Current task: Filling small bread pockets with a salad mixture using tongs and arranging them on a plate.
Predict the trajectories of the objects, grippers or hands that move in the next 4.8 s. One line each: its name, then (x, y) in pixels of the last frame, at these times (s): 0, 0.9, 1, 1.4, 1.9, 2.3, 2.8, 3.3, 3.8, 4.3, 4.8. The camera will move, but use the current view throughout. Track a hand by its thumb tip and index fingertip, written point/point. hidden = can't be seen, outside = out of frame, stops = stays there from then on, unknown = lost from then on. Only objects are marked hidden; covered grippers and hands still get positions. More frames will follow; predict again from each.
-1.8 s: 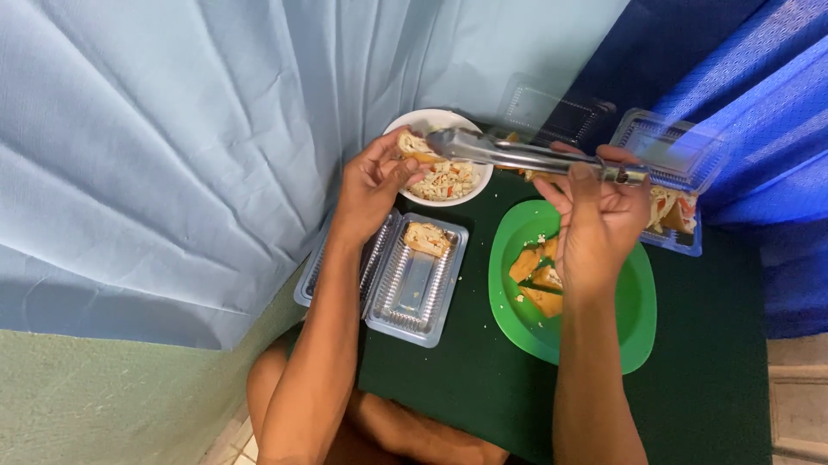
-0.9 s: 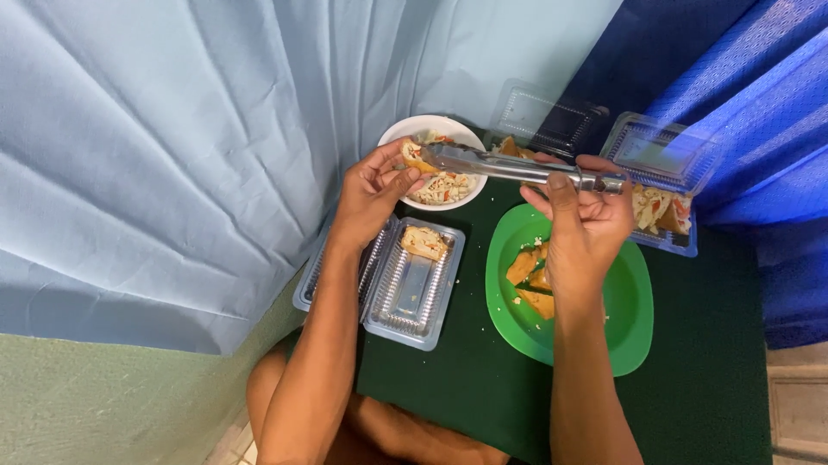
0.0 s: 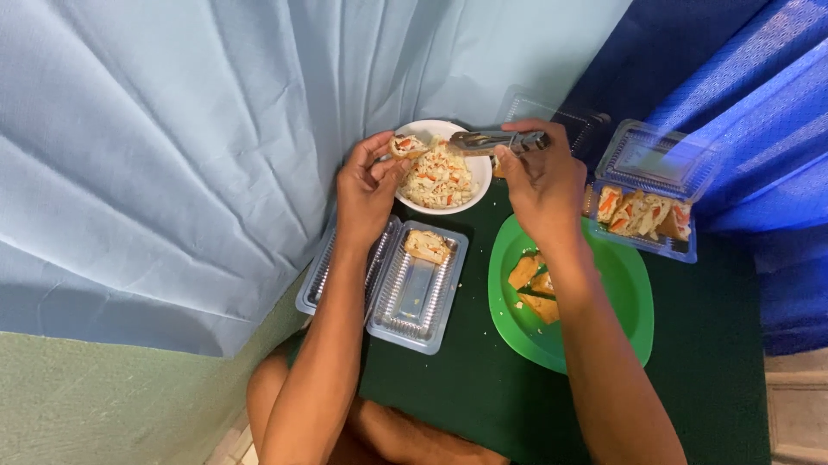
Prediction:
metal tongs: (498, 141) (519, 151) (525, 149) (528, 155) (520, 158) (518, 149) (520, 155) (545, 151) (522, 153) (486, 152) (524, 145)
golden bread pocket with salad filling: (408, 147) (414, 157) (414, 158) (417, 159) (417, 161) (423, 161) (421, 157) (401, 143) stops
left hand: (408, 163)/(391, 132) (411, 174)/(402, 138) (411, 172)/(403, 137) (419, 174)/(409, 137) (421, 174)/(415, 139) (422, 174)/(413, 139) (420, 171)/(411, 137) (405, 156)/(387, 132) stops
right hand: (501, 148)/(513, 130) (542, 158)/(571, 130) (543, 150)/(579, 120) (582, 150)/(599, 144) (565, 153)/(578, 154) (575, 142)/(581, 147) (575, 149)/(578, 161) (585, 141)/(606, 137) (549, 144)/(576, 134) (495, 147)/(518, 132) (553, 138)/(574, 124)

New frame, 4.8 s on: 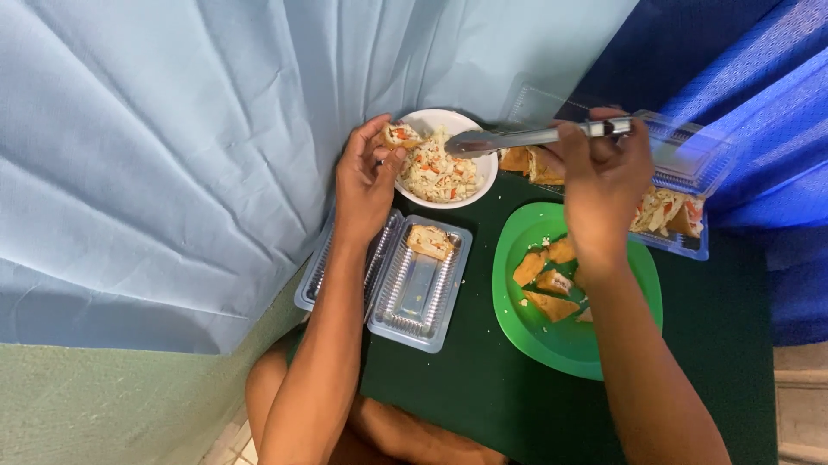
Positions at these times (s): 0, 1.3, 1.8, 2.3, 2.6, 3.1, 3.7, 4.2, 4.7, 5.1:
metal tongs: (536, 136) (544, 118) (523, 129) (521, 132) (530, 127) (532, 135) (546, 129) (551, 123) (554, 126) (545, 123)
golden bread pocket with salad filling: (401, 136) (420, 143) (419, 144) stops
left hand: (402, 149)/(390, 119) (416, 161)/(406, 124) (414, 157)/(409, 120) (417, 155)/(413, 121) (419, 159)/(411, 124) stops
right hand: (568, 128)/(591, 113) (604, 113)/(617, 102) (577, 119)/(591, 121) (573, 124)/(590, 120) (587, 121)/(602, 113) (585, 124)/(604, 112) (604, 119)/(623, 109) (611, 114)/(635, 101) (610, 120)/(630, 109) (600, 116)/(628, 100)

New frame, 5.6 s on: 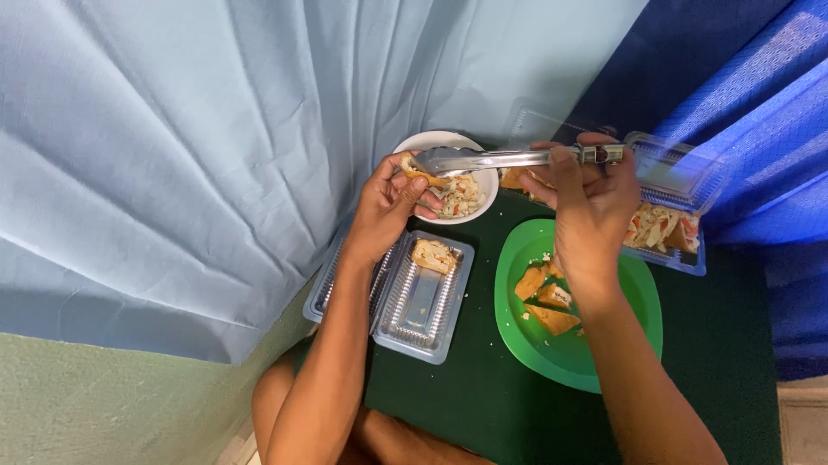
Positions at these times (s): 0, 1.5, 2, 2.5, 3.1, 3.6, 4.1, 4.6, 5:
metal tongs: (517, 158) (500, 159) (490, 146) (520, 144) (500, 153) (499, 173) (529, 171) (525, 189) (534, 195)
golden bread pocket with salad filling: (420, 172) (411, 157) (411, 158) (407, 155) (406, 154) (406, 155) (417, 163) stops
left hand: (420, 179)/(419, 156) (414, 170)/(406, 149) (414, 170)/(406, 150) (411, 168)/(403, 148) (410, 165)/(400, 146) (409, 165)/(401, 146) (419, 170)/(412, 160) (415, 167)/(407, 149) (416, 168)/(407, 149)
right hand: (563, 150)/(585, 140) (496, 164)/(511, 137) (497, 142)/(512, 122) (517, 141)/(534, 121) (492, 153)/(509, 137) (489, 184)/(497, 162) (541, 173)/(563, 161) (536, 190)/(558, 186) (542, 198)/(570, 194)

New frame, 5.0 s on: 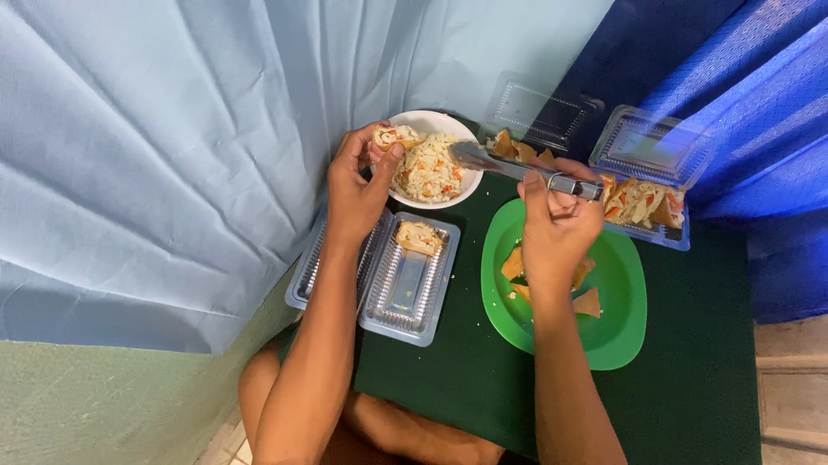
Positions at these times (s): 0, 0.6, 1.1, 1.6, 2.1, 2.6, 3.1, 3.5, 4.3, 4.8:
metal tongs: (523, 171) (521, 170) (535, 159) (526, 166) (532, 167) (532, 171) (535, 168) (526, 171) stops
golden bread pocket with salad filling: (396, 138) (398, 139) (411, 144) (411, 151) (419, 153) (406, 146) (420, 160) stops
left hand: (401, 146)/(391, 126) (403, 149)/(390, 129) (416, 162)/(404, 132) (420, 162)/(413, 146) (421, 167)/(417, 143) (410, 158)/(411, 143) (416, 169)/(418, 148) (416, 169)/(420, 154) (416, 171)/(421, 161) (415, 172)/(421, 160)
right hand: (531, 173)/(559, 168) (529, 175)/(554, 169) (577, 169)/(591, 163) (566, 171)/(586, 161) (576, 174)/(592, 163) (574, 182)/(601, 161) (582, 176)/(588, 172) (567, 174)/(580, 166) (570, 175)/(586, 167) (561, 177)/(589, 167)

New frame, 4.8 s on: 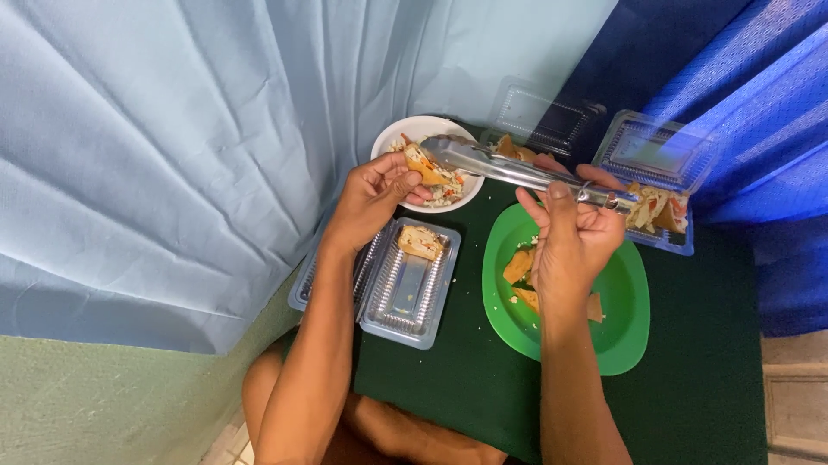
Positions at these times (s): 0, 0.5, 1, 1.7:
metal tongs: (527, 174) (508, 178) (504, 182) (502, 180)
right hand: (561, 180)/(588, 169) (553, 180)/(551, 187) (544, 183)/(543, 191) (543, 178)/(545, 187)

